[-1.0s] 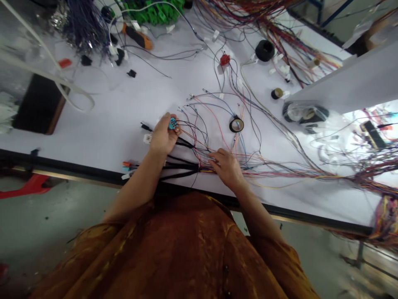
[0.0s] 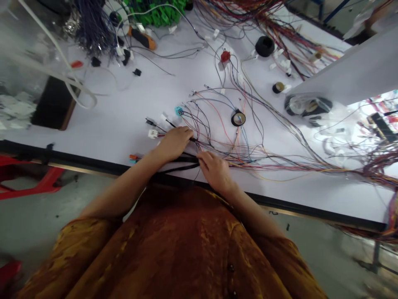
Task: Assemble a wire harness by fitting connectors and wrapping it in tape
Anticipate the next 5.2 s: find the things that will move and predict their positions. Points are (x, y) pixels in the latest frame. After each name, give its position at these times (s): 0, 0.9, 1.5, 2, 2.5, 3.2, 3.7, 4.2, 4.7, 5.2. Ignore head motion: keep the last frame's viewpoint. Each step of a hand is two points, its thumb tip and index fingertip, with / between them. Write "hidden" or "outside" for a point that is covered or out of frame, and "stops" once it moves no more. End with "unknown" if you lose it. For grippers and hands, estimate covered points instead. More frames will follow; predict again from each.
left hand: (188, 140)/(193, 141) (198, 142)/(200, 143) (197, 142)/(201, 143) (201, 149)/(197, 145) (200, 148)/(198, 147) (199, 147)/(199, 145) (200, 148)/(198, 144) (191, 143)/(196, 140) (190, 144)/(193, 145) (182, 116)/(186, 110)
right hand: (199, 159)/(195, 160) (199, 168)/(189, 163) (196, 174)/(192, 163) (196, 171)/(190, 163) (207, 143)/(201, 146) (208, 143)/(201, 147) (202, 144)/(200, 145) (203, 144)/(200, 142) (199, 116)/(189, 112) (203, 131)/(203, 109)

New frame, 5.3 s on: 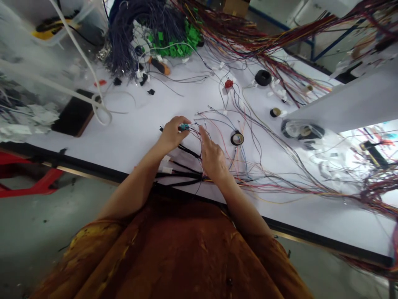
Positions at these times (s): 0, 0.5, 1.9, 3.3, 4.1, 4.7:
light blue connector: (184, 127) (179, 131) (186, 135) (177, 129) stops
left hand: (188, 132)/(191, 126) (189, 133)/(190, 131) (187, 126)/(191, 130) (177, 119)/(178, 123) (180, 124)/(175, 128) (181, 123)/(176, 128)
right hand: (203, 147)/(197, 131) (187, 149)/(182, 151) (197, 139)/(196, 144) unknown

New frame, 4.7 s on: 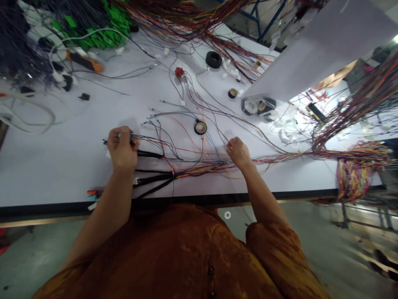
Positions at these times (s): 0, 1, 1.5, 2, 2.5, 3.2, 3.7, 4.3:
light blue connector: (131, 137) (128, 135) (129, 138) (130, 137) (136, 138) (121, 135) (120, 131) hidden
multicolored wire harness with black sleeves: (181, 174) (174, 174) (170, 173) (174, 172) (175, 173) (180, 173) stops
left hand: (129, 126)/(126, 133) (117, 123)/(127, 130) (115, 125)/(128, 129) (116, 126)/(132, 129) (125, 127)/(140, 132) (128, 129)/(124, 128) (128, 128)/(123, 125) (150, 139)/(146, 133)
right hand: (230, 148)/(227, 148) (159, 139)/(153, 127) (137, 128)/(140, 132) (143, 136)/(145, 140) (141, 137)/(144, 141) (167, 147)/(161, 148) (248, 147)/(245, 145) (213, 158)/(210, 160)

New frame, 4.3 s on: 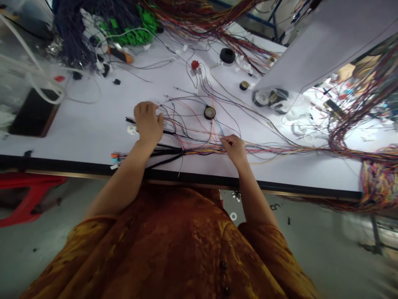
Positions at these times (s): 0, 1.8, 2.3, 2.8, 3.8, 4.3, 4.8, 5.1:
left hand: (166, 116)/(164, 110) (196, 129)/(189, 113) (189, 125)/(177, 105) (177, 117)/(172, 111) (168, 145)/(170, 146) (161, 148)/(165, 146) (171, 136)/(178, 132) (173, 136)/(176, 135)

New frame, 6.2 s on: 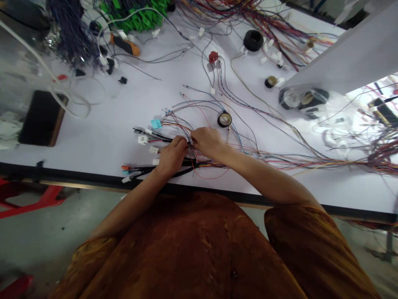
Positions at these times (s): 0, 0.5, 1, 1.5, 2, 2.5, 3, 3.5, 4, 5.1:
small white connector: hidden hidden hidden hidden (175, 139) (175, 139) (178, 140) (180, 141) (184, 142) (153, 132)
left hand: (186, 147)/(187, 148) (184, 147)/(185, 149) (187, 146)/(185, 149) (188, 149)/(188, 151) (172, 137)/(175, 135) (173, 135)/(176, 132) (173, 137)/(177, 133) (176, 139)/(180, 135) (181, 142)/(185, 139) (153, 130)/(149, 124)
right hand: (195, 140)/(193, 140) (189, 144)/(185, 144) (196, 141)/(195, 140) (209, 121)/(210, 128) (198, 134)/(198, 136) (192, 142)/(192, 147) (191, 145)/(191, 151) (191, 144)/(192, 153) (189, 142)/(193, 153) (259, 154)/(254, 154)

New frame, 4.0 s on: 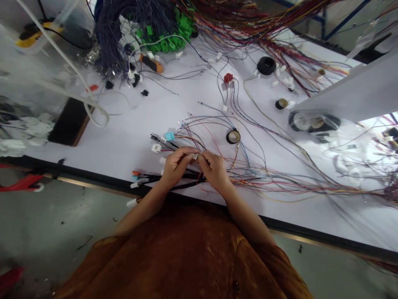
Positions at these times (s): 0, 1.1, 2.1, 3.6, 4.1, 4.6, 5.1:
multicolored wire harness with black sleeves: (206, 178) (209, 177) (211, 178) (214, 179) (201, 179) stops
small white connector: (195, 156) (166, 142) (170, 143) (171, 144) (171, 150) stops
left hand: (192, 156)/(196, 153) (167, 141)/(164, 135) (169, 140)/(165, 135) (170, 140)/(167, 135) (168, 147)/(169, 142) (164, 146)/(167, 140) (167, 144)/(170, 140)
right hand: (200, 156)/(202, 166) (267, 174)/(262, 173) (251, 157)/(247, 158) (323, 155)/(297, 164) (174, 141)/(176, 143) (186, 151)/(185, 155) (190, 151)/(188, 156)

